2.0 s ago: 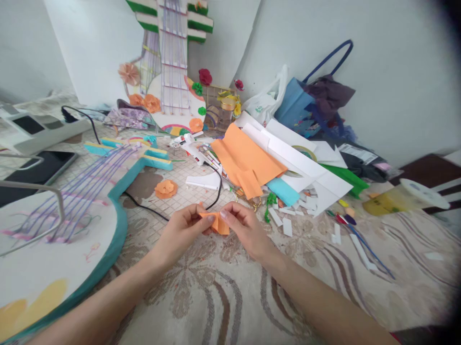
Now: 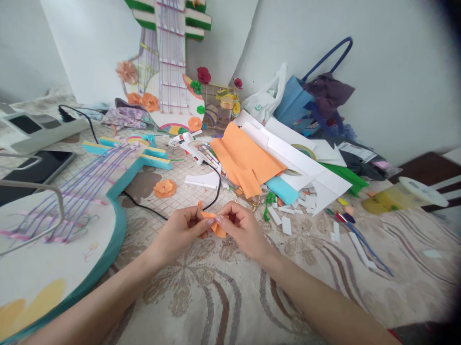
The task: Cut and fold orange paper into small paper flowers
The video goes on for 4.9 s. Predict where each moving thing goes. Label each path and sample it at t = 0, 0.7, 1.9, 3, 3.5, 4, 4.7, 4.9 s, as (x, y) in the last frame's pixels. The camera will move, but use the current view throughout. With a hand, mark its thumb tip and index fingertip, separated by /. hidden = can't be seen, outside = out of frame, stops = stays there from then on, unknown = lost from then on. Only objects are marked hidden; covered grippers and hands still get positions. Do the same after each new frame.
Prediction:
left hand: (218, 220)/(213, 228) (220, 234)/(218, 237) (219, 227)/(213, 211) (210, 208)/(209, 223) (210, 208)/(206, 222) (220, 223)/(216, 231) (219, 222)/(216, 228) (213, 215)/(210, 224)

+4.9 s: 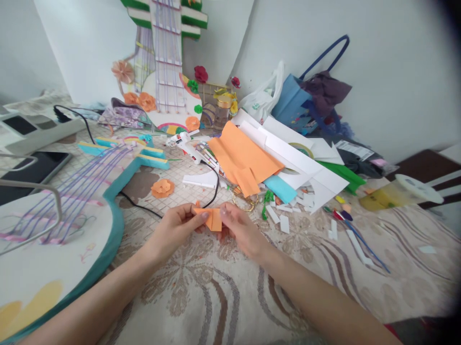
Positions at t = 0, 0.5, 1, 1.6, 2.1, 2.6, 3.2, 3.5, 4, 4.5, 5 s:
small folded orange paper: (211, 218) (209, 215) (211, 216) (208, 210) (207, 209) (207, 210) (193, 195) stops
gold-handled scissors: (248, 199) (243, 195) (239, 192) (239, 189) (228, 197) (232, 197) (213, 217) (208, 228) stops
left hand: (211, 214)/(207, 223) (209, 210)/(205, 219) (210, 210)/(205, 221) (204, 207)/(201, 216) (204, 207)/(202, 217) (205, 207)/(204, 216) (189, 194)/(194, 198) stops
right hand: (218, 210)/(216, 222) (226, 206)/(229, 208) (242, 197)/(246, 192) (245, 196)/(244, 190) (210, 221)/(220, 212) (213, 217)/(225, 210) (213, 229)/(212, 238) (202, 244)/(210, 248) (199, 243)/(206, 246) (199, 242)/(206, 245) (199, 240)/(210, 248)

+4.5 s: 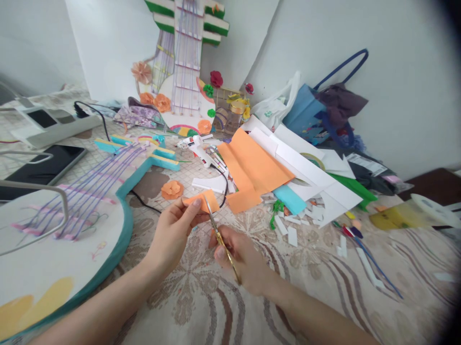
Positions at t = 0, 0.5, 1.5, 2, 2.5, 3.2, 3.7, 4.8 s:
small folded orange paper: (204, 202) (203, 202) (204, 203) (204, 204) (204, 206) (209, 215) (220, 229) (226, 225)
gold-handled scissors: (219, 237) (218, 237) (219, 237) (220, 236) (221, 235) (239, 208) (253, 205) (253, 205)
left hand: (202, 201)/(208, 203) (203, 201)/(209, 203) (203, 201)/(208, 205) (204, 203)/(209, 208) (206, 204)/(209, 209) (216, 211)/(216, 220) (228, 228)/(225, 236) (219, 227)/(222, 226)
right hand: (211, 250)/(216, 253) (211, 248)/(219, 257) (210, 247)/(219, 257) (213, 246)/(221, 257) (218, 243)/(223, 258) (234, 216)/(241, 223) (237, 217)/(233, 222) (240, 224)/(228, 223)

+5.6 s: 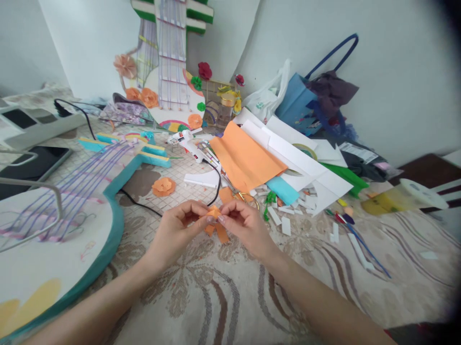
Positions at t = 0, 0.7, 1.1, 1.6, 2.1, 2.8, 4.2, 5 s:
left hand: (215, 217)/(210, 221) (214, 217)/(211, 209) (216, 218)/(211, 211) (216, 218)/(211, 211) (214, 215)/(211, 210) (213, 215)/(207, 208) (217, 220)/(212, 224) (214, 214)/(210, 221)
right hand: (220, 218)/(224, 219) (216, 221)/(218, 216) (216, 219)/(219, 224) (216, 220)/(218, 224) (213, 223)/(216, 230) (218, 217)/(221, 227) (220, 216)/(225, 222) (215, 225)/(222, 231)

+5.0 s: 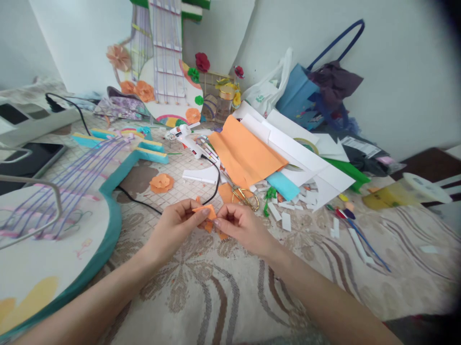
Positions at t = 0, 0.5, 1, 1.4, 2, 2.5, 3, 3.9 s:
small folded orange paper: (207, 213) (210, 218) (212, 217) (209, 219) (209, 224) (213, 232) (211, 234) (209, 225)
gold-handled scissors: (238, 194) (238, 194) (238, 194) (237, 189) (251, 184) (232, 207) (231, 210) (227, 212)
left hand: (212, 210)/(208, 217) (220, 220)/(214, 227) (213, 207)/(213, 220) (214, 213)/(206, 223) (213, 219)/(205, 225) (220, 228)/(210, 234) (215, 215)/(210, 228) (214, 217)/(206, 225)
right hand: (213, 221)/(220, 227) (217, 214)/(220, 219) (219, 211)/(224, 216) (235, 197)/(239, 202) (245, 196)/(244, 193) (219, 233)/(227, 226) (218, 234)/(226, 227) (227, 218)/(228, 233)

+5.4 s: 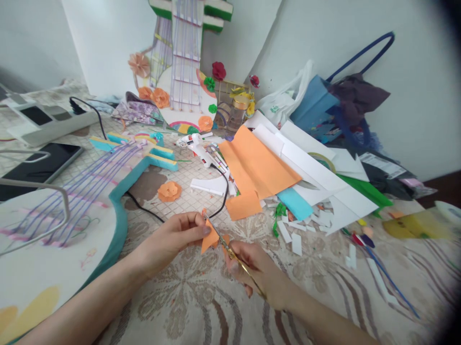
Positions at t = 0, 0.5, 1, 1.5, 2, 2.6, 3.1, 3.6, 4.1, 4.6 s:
small folded orange paper: (210, 237) (209, 237) (209, 237) (216, 242) (221, 244) (221, 246) (220, 245) (221, 251) (221, 251) (222, 247)
gold-handled scissors: (227, 248) (228, 249) (228, 250) (236, 233) (241, 223) (239, 227) stops
left hand: (214, 228)/(206, 235) (214, 228)/(204, 234) (213, 228)/(204, 233) (219, 234)/(212, 242) (228, 245)/(222, 252) (230, 248)/(224, 253) (230, 248)/(223, 252) (227, 243)/(220, 250) (223, 237)/(217, 247) (225, 238)/(221, 251)
right hand: (224, 262)/(236, 271) (224, 261)/(236, 271) (221, 268)/(234, 273) (221, 257)/(227, 247) (231, 237)/(233, 244) (226, 244)/(230, 246) (225, 244)/(228, 247) (225, 249)/(230, 248) (224, 250)/(231, 250) (226, 244)/(231, 248)

